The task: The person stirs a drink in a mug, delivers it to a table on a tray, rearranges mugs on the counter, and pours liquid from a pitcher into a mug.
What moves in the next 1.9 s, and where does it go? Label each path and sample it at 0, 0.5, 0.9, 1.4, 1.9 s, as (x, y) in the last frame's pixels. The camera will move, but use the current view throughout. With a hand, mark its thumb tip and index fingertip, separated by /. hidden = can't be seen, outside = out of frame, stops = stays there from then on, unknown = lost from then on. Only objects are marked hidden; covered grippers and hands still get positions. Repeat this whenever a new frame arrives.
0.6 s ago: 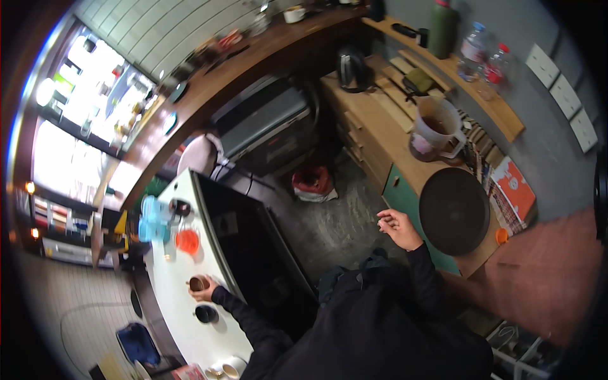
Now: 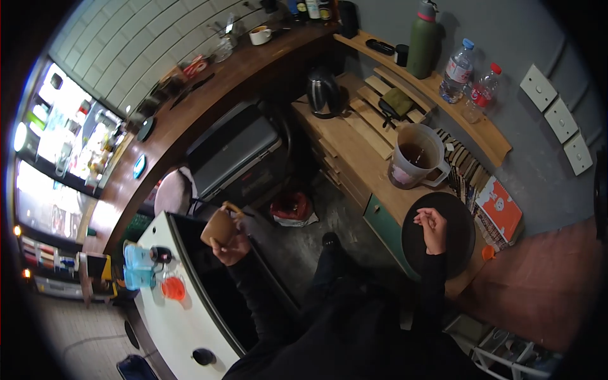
tan ceramic mug: (220, 227) (351, 166) (354, 172) (361, 152) (358, 139)
translucent plastic pitcher: (416, 157) (416, 157) (416, 157) (408, 153) (396, 140)
left hand: (207, 242)/(213, 219) (336, 150)/(364, 159) (347, 152)/(366, 163) (349, 137)/(364, 143) (348, 128)/(362, 131)
right hand: (422, 212)/(418, 211) (436, 216)/(432, 214) (446, 181)/(448, 182) (433, 161)/(432, 166) (420, 147)/(425, 156)

